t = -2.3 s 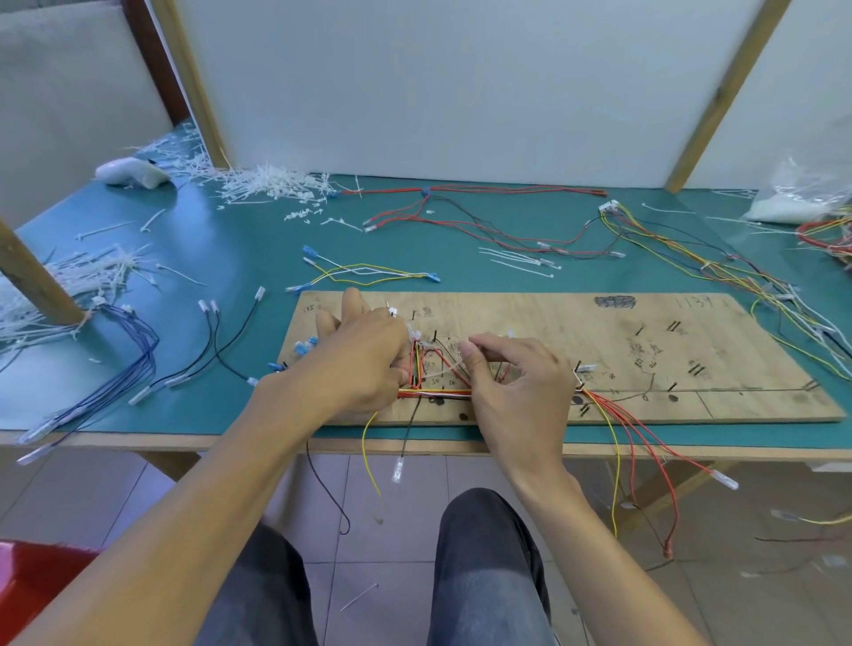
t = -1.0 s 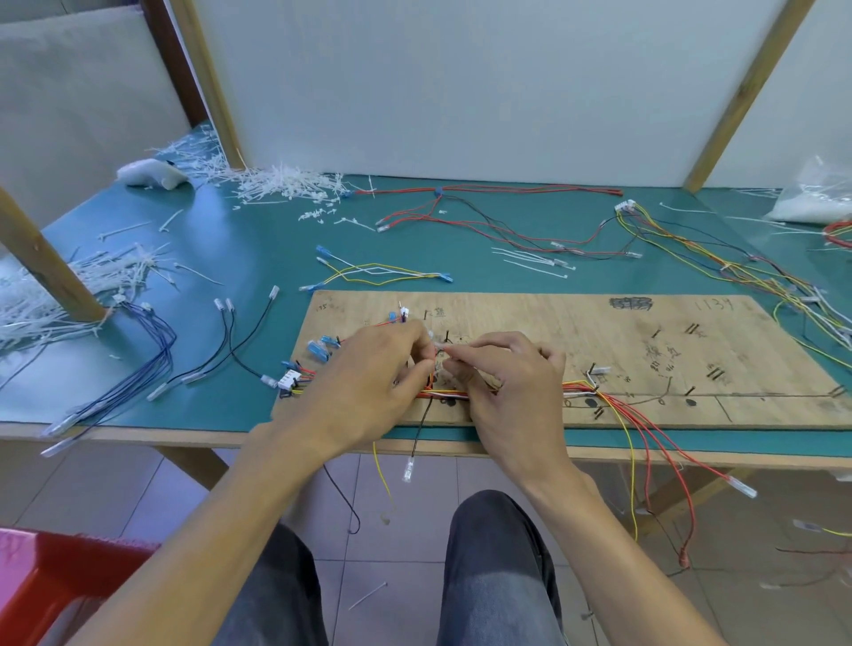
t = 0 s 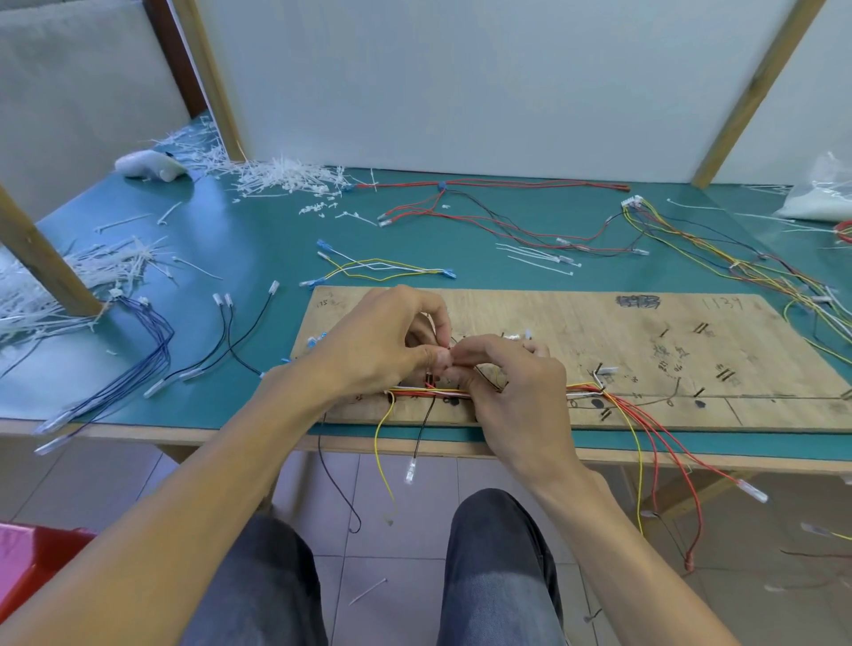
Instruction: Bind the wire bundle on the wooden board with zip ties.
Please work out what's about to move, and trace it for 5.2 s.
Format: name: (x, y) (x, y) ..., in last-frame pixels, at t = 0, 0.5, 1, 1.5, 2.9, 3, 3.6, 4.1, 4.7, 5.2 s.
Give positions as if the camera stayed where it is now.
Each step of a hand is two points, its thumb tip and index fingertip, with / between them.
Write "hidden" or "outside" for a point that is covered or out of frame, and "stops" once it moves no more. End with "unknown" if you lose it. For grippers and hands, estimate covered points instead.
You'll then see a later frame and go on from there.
right hand: (452, 367)/(451, 353) (456, 365)/(456, 355) (455, 364)/(457, 354) (459, 368)/(455, 354) (450, 362)/(453, 350) (451, 361)/(453, 351) (452, 360)/(447, 350) (450, 361)/(453, 348) (456, 352)/(455, 332) (454, 351)/(453, 331)

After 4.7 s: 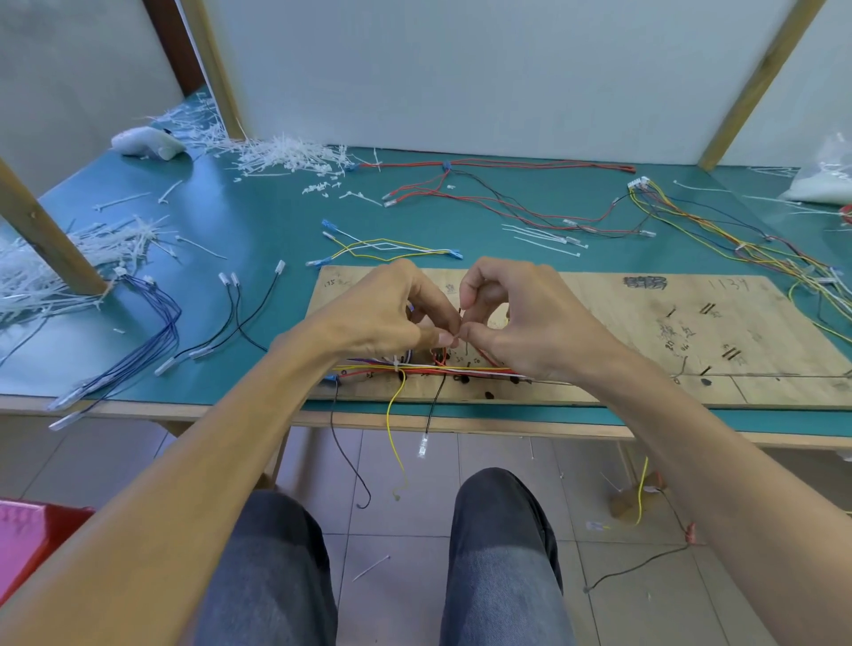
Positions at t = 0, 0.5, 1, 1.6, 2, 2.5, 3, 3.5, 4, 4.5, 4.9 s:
left hand: (450, 338)/(459, 335) (452, 342)/(458, 336) (447, 347)/(454, 343) (449, 346)/(452, 344) (447, 349)/(455, 343) (452, 345)/(454, 340) (449, 347)/(460, 342) (449, 345)/(457, 343) (441, 342)/(454, 329) (453, 378)/(454, 379) (462, 368)/(469, 369)
right hand: (467, 330)/(467, 310) (465, 329)/(465, 309) (460, 319)/(457, 298) (456, 318)/(457, 301) (465, 308)/(469, 285) (435, 331)/(444, 344) (440, 331)/(438, 342) (447, 322)/(450, 340) (492, 363)/(489, 349) (532, 353)/(515, 339) (536, 356)/(528, 328)

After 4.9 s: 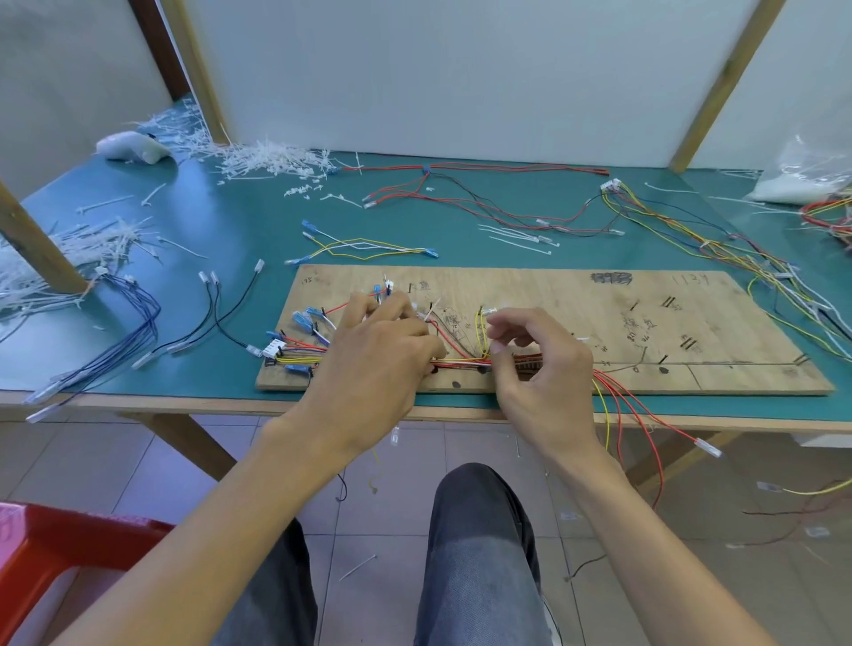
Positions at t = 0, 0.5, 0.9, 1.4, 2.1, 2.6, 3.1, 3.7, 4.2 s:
white zip tie: (520, 245) (520, 245) (520, 245) (520, 245) (520, 245) (519, 244) (520, 247) (449, 373) (468, 335)
left hand: (430, 359)/(438, 359) (463, 356)/(478, 360) (464, 351)/(472, 354) (472, 363)/(466, 347) (478, 366)/(470, 349) (480, 367)/(472, 351) (485, 368)/(479, 347) (453, 346)/(450, 351) (433, 381)/(431, 373)
right hand: (501, 347)/(491, 320) (484, 362)/(487, 313) (519, 371)/(478, 319) (549, 278)/(536, 264) (544, 252)/(547, 252) (545, 249)/(544, 253) (554, 249)/(551, 243) (458, 305)/(459, 275) (475, 300)/(476, 310)

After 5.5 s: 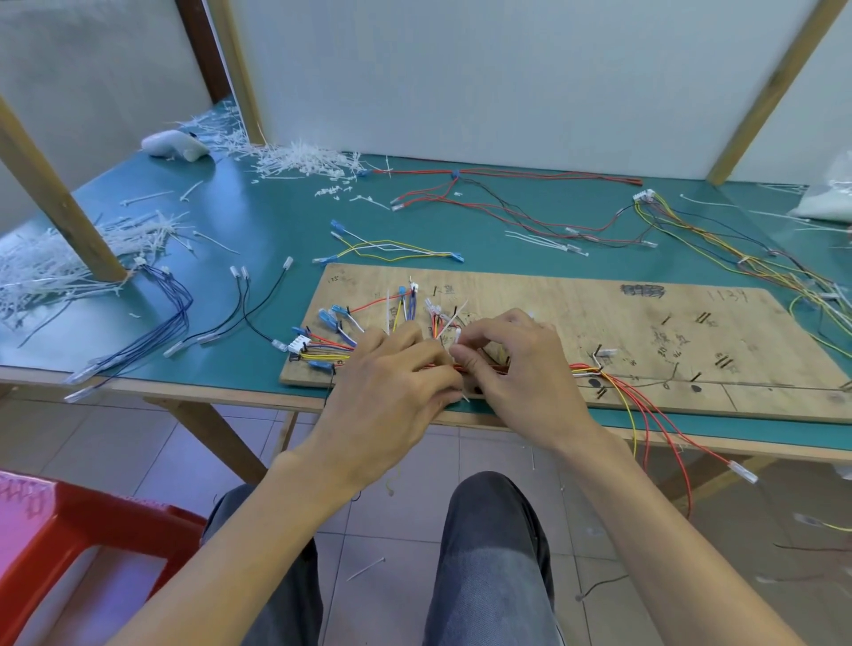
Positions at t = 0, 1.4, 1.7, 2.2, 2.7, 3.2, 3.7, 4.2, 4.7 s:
white zip tie: (459, 380) (458, 349) (452, 345) (458, 344) (455, 338) (458, 341) (458, 345) (459, 338) (463, 334)
left hand: (460, 386)/(458, 381) (465, 348)/(461, 360) (458, 341)/(453, 356) (464, 335)/(454, 349) (461, 330)/(464, 335) (459, 336)/(461, 343) (456, 331)/(459, 336) (457, 320)/(460, 327) (475, 303)/(474, 311)

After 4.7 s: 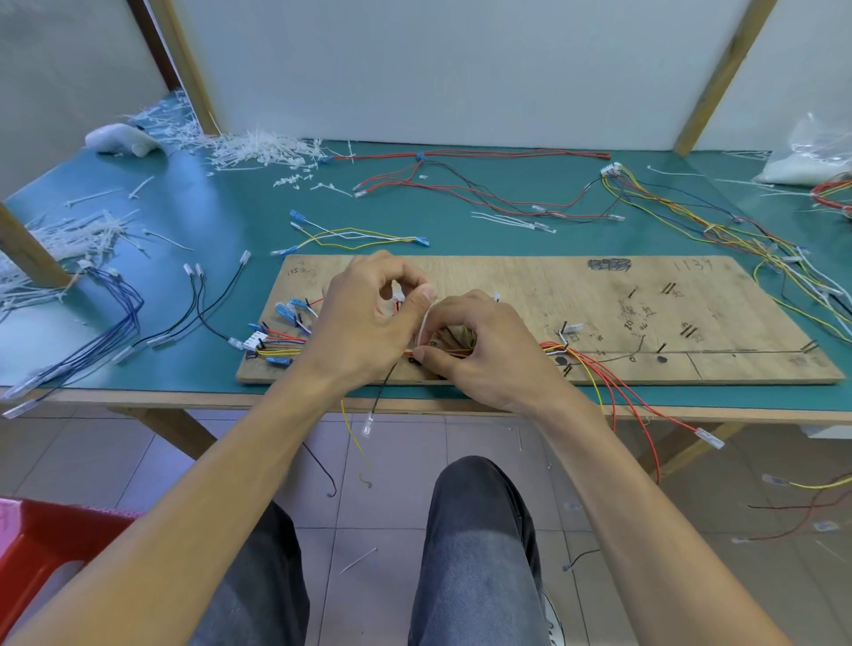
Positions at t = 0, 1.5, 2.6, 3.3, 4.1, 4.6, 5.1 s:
left hand: (433, 287)/(432, 295) (414, 332)/(414, 287) (440, 320)/(458, 310) (465, 339)/(464, 341) (474, 344)/(470, 345) (469, 349)/(477, 354) (463, 348)/(471, 330)
right hand: (416, 351)/(422, 349) (414, 348)/(415, 346) (507, 335)/(475, 292) (492, 355)/(491, 346) (570, 372)/(557, 331) (603, 369)/(563, 339) (569, 337)/(551, 339)

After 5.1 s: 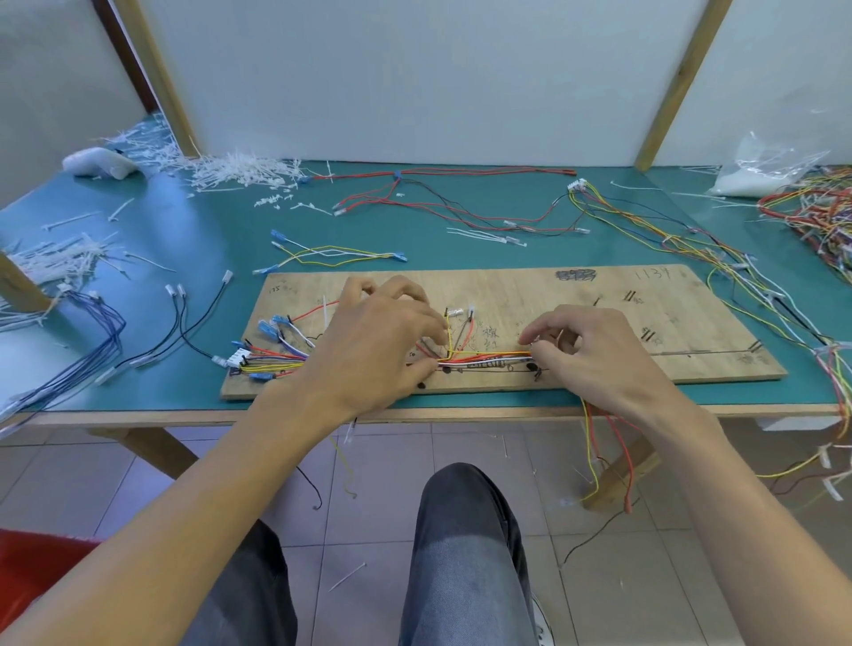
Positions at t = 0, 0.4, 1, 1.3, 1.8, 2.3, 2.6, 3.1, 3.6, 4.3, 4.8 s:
left hand: (439, 358)/(447, 341) (444, 359)/(448, 352) (440, 354)/(451, 354) (443, 353)/(457, 355) (446, 357)/(462, 356) stops
right hand: (538, 345)/(521, 347) (515, 333)/(517, 338) (512, 349)/(520, 346) (520, 358)/(524, 354) (523, 359)/(522, 352) (530, 362)/(525, 354) (535, 360)/(523, 352) (540, 332)/(530, 340) (515, 256)/(513, 262) (501, 240)/(504, 244) (509, 240)/(506, 244)

